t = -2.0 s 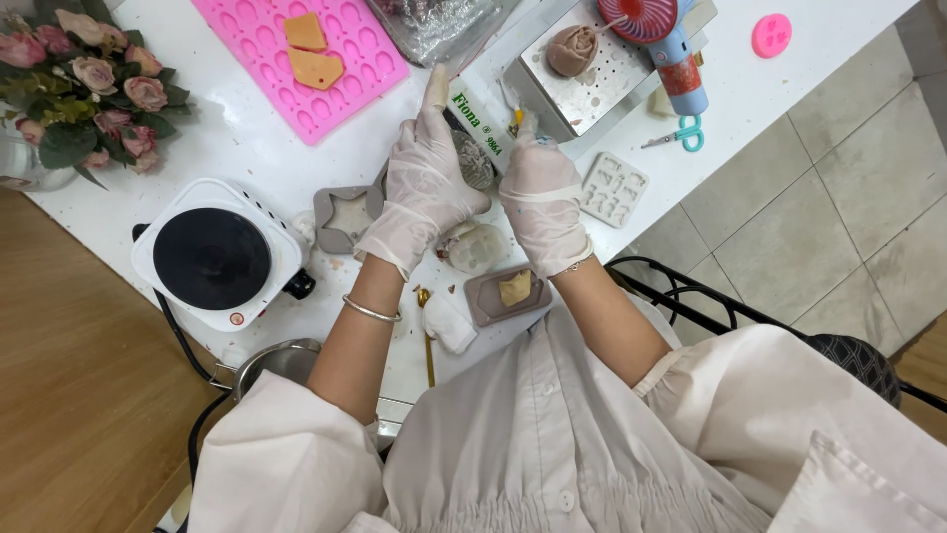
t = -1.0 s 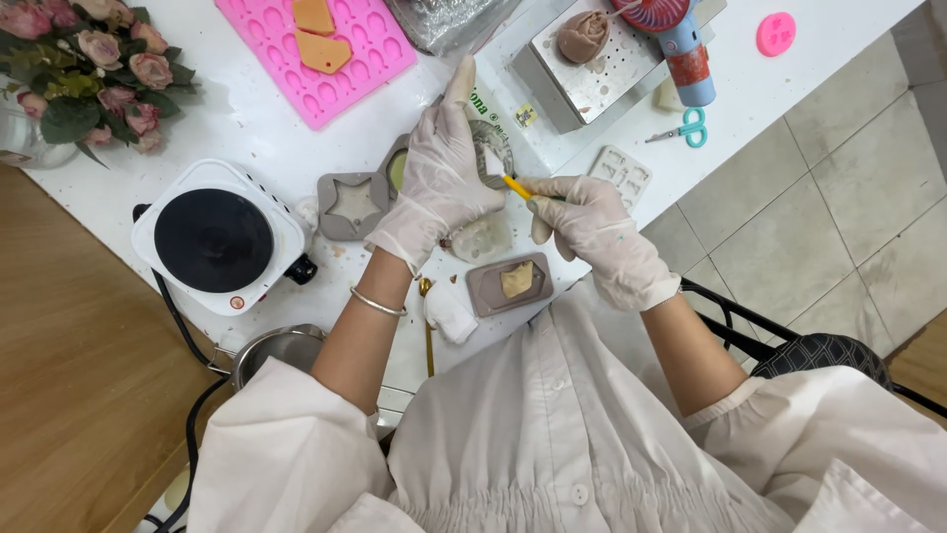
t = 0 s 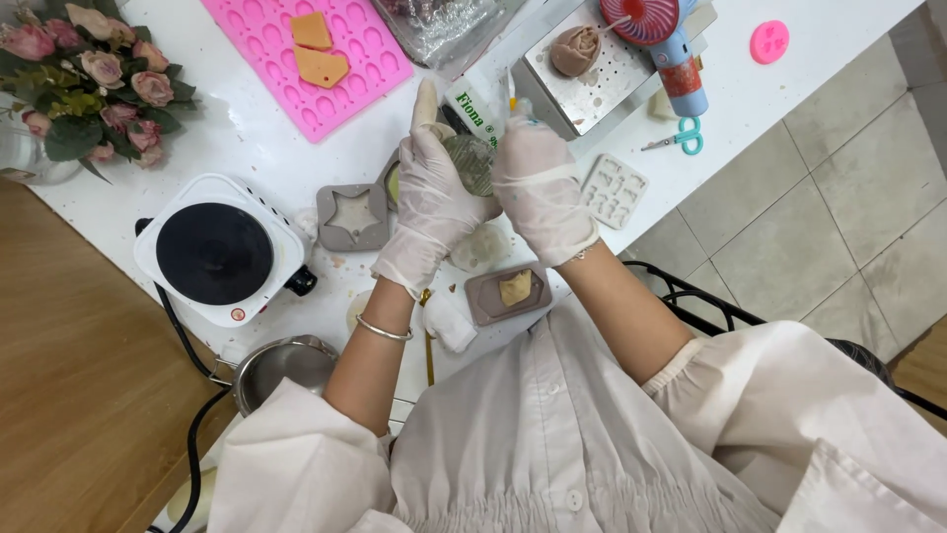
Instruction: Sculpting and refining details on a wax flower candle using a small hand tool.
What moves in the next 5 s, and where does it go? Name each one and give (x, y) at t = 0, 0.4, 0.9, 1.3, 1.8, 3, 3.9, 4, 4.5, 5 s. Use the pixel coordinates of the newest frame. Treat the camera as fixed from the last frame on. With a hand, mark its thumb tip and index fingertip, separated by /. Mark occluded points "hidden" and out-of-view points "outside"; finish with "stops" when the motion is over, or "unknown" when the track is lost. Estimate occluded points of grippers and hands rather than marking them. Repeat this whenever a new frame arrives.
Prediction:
yellow-handled palette knife: (512, 104) (525, 103) (521, 112) (508, 150) (518, 126) (550, 131) (524, 105) (523, 103) (490, 173) (573, 180)
left hand: (508, 193)/(422, 90) (496, 189)/(415, 77) (496, 183)/(417, 61) (475, 172)/(432, 47) (481, 172)/(433, 44) (489, 186)/(438, 54) (497, 191)/(433, 57) (499, 190)/(434, 56) (491, 181)/(430, 59) (499, 189)/(434, 70)
right hand: (515, 143)/(512, 138) (538, 129)/(528, 106) (531, 134)/(529, 118) (523, 169)/(508, 154) (526, 147)/(521, 136) (564, 161)/(565, 129) (533, 121)/(526, 112) (531, 121)/(523, 111) (504, 188)/(493, 173) (579, 208)/(583, 183)

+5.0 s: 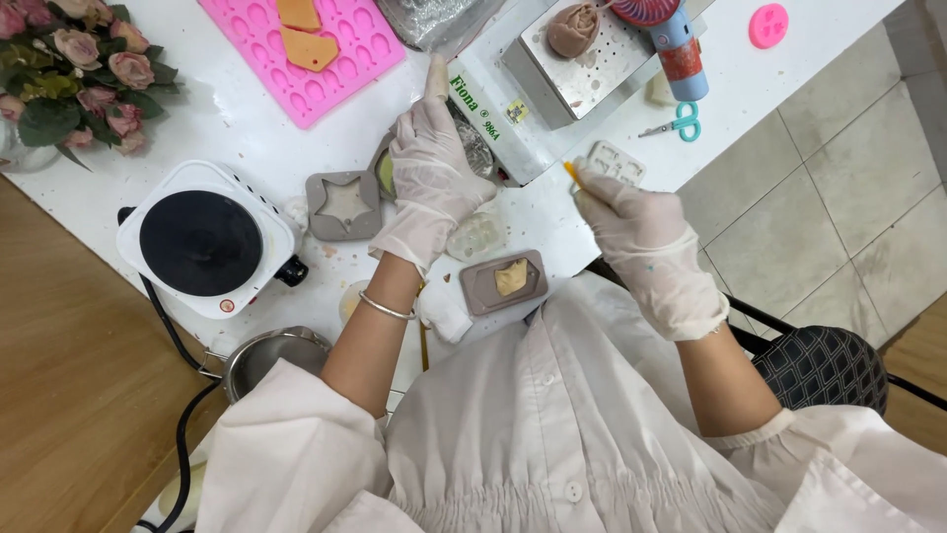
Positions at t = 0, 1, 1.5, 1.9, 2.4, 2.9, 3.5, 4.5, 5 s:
yellow-handled palette knife: (571, 170) (551, 126) (552, 136) (549, 126) (549, 130) (553, 135) (544, 180) (521, 179) (665, 127)
small ribbed glass cup: (466, 152) (480, 156) (481, 157) (480, 159) (475, 170) (477, 170) (476, 171) (484, 187) (496, 171)
left hand: (495, 180)/(428, 58) (508, 190)/(443, 68) (509, 193)/(441, 70) (507, 192)/(441, 69) (501, 192)/(439, 69) (494, 194)/(443, 75) (496, 201)/(444, 83) (497, 202)/(464, 88) (518, 207)/(449, 88)
right hand: (577, 199)/(580, 173) (552, 158)/(557, 142) (559, 159)/(560, 145) (556, 142)/(554, 128) (555, 150)/(549, 137) (562, 150)/(556, 143) (550, 199)/(547, 186) (531, 198)/(522, 184) (685, 142)/(668, 136)

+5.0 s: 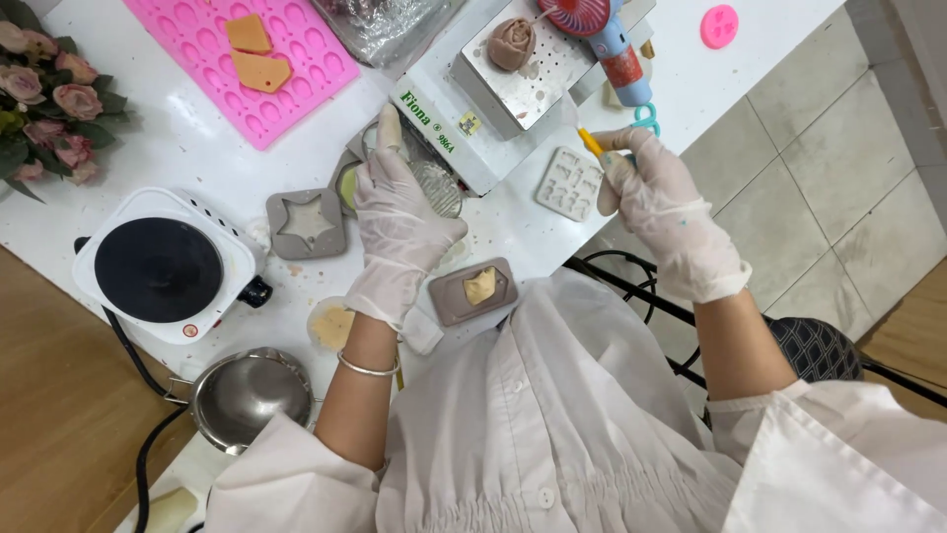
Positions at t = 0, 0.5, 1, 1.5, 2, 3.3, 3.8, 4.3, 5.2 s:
yellow-handled palette knife: (590, 142) (571, 111) (575, 121) (576, 127) (657, 143) (561, 200) (557, 195) stops
small ribbed glass cup: (432, 191) (483, 172) (494, 177) (508, 195) (518, 205) (536, 294) (521, 345) stops
blue and red handheld fan: (604, 38) (604, 38) (604, 38) (604, 38) (604, 38) (604, 38) (604, 38) (604, 38) (589, 129)
left hand: (462, 224)/(379, 115) (510, 207)/(412, 96) (514, 198)/(409, 88) (517, 203)/(415, 102) (535, 223)/(425, 128) (569, 288)/(486, 237) (535, 264)/(451, 236) (440, 200)/(404, 129) (440, 196)/(394, 135)
right hand: (608, 156)/(595, 150) (589, 120)/(573, 120) (602, 123)/(585, 128) (600, 126)/(586, 133) (688, 153)/(661, 147) (591, 224)/(565, 192) (585, 218)/(558, 193) (576, 224)/(556, 198) (582, 218)/(555, 184)

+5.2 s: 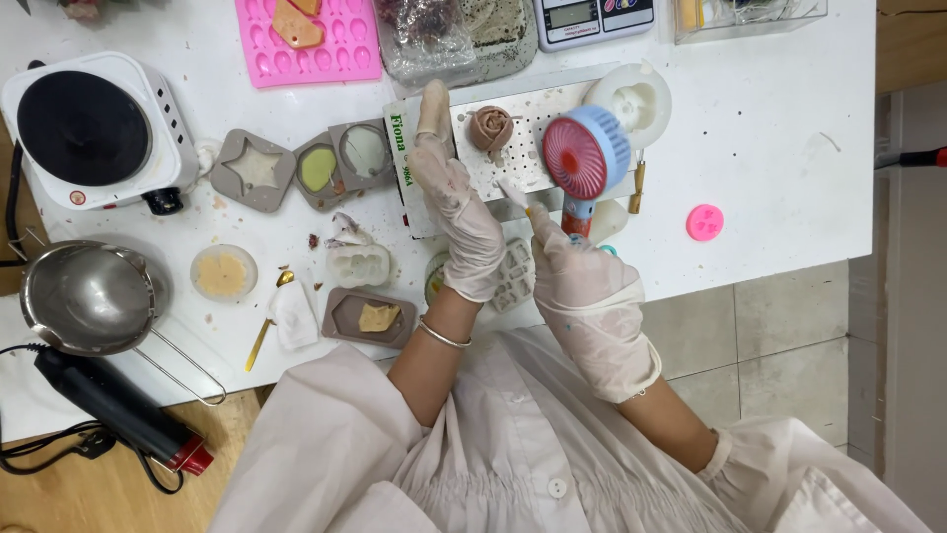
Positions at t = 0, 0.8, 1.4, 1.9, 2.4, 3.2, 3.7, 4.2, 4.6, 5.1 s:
yellow-handled palette knife: (530, 212) (626, 262) (582, 202) (571, 198) (568, 203) (579, 189) (566, 178) (531, 186) (541, 195) (566, 201)
blue and red handheld fan: (583, 178) (572, 275) (583, 275) stops
left hand: (443, 155)/(427, 91) (444, 166)/(431, 134) (440, 156)/(437, 135) (440, 165)/(416, 101) (431, 162)/(416, 111) (424, 176)/(414, 110) (432, 165)/(410, 124) (424, 162)/(419, 122) (423, 171)/(419, 110) (524, 158)/(458, 92)
right hand: (545, 244)/(536, 206) (609, 273)/(616, 266) (589, 226)/(587, 188) (596, 239)/(586, 188) (595, 245)/(584, 189) (594, 223)/(590, 175) (588, 215)/(587, 163) (559, 234)/(546, 170) (561, 229)/(549, 190) (573, 223)/(572, 191)

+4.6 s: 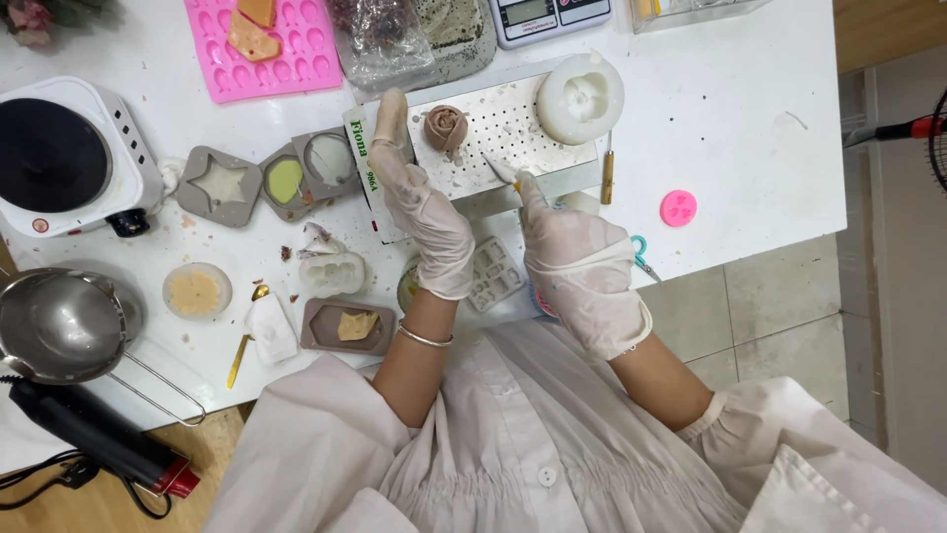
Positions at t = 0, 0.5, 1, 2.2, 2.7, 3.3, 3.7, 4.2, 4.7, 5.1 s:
yellow-handled palette knife: (516, 185) (540, 190) (566, 175) (513, 178) (511, 180) (514, 179) (515, 184) (513, 184) (510, 185) (461, 202)
brown wax rose candle: (445, 127) (445, 127) (448, 120) (463, 119) stops
left hand: (391, 165)/(388, 106) (496, 148)/(424, 85) (485, 126)/(451, 78) (420, 159)/(420, 127) (402, 161)/(428, 137) (412, 158)/(415, 158) (394, 162)/(401, 181) (398, 159)/(406, 180) (413, 169)/(391, 167) (355, 173)/(399, 116)
right hand: (538, 218)/(524, 180) (548, 212)/(547, 180) (572, 199)/(575, 168) (529, 184)/(519, 196) (528, 186)/(518, 196) (535, 181)/(524, 191) (532, 190)/(518, 193) (527, 196)/(514, 194) (528, 192)/(523, 210) (476, 209)/(469, 214)

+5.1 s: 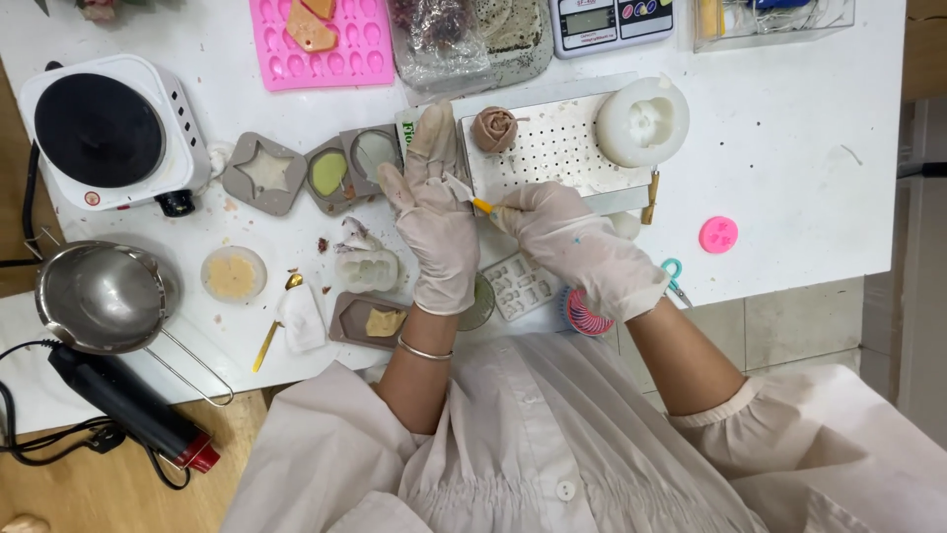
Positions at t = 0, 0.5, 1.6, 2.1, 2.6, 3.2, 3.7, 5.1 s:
yellow-handled palette knife: (482, 206) (540, 232) (596, 236) (568, 209) (515, 204) (518, 295) (520, 315) (554, 161)
left hand: (381, 168)/(430, 115) (383, 203)/(417, 162) (374, 257)/(423, 198) (377, 171)/(428, 110) (381, 170)/(427, 110) (385, 231)/(441, 187) (463, 359)/(472, 236) (400, 161)/(442, 90)
right hand: (497, 215)/(490, 218) (560, 251)/(543, 249) (614, 258)/(600, 240) (582, 229)/(571, 205) (529, 222)/(516, 198) (535, 321)/(528, 286) (539, 334)/(530, 310) (581, 178)/(565, 159)

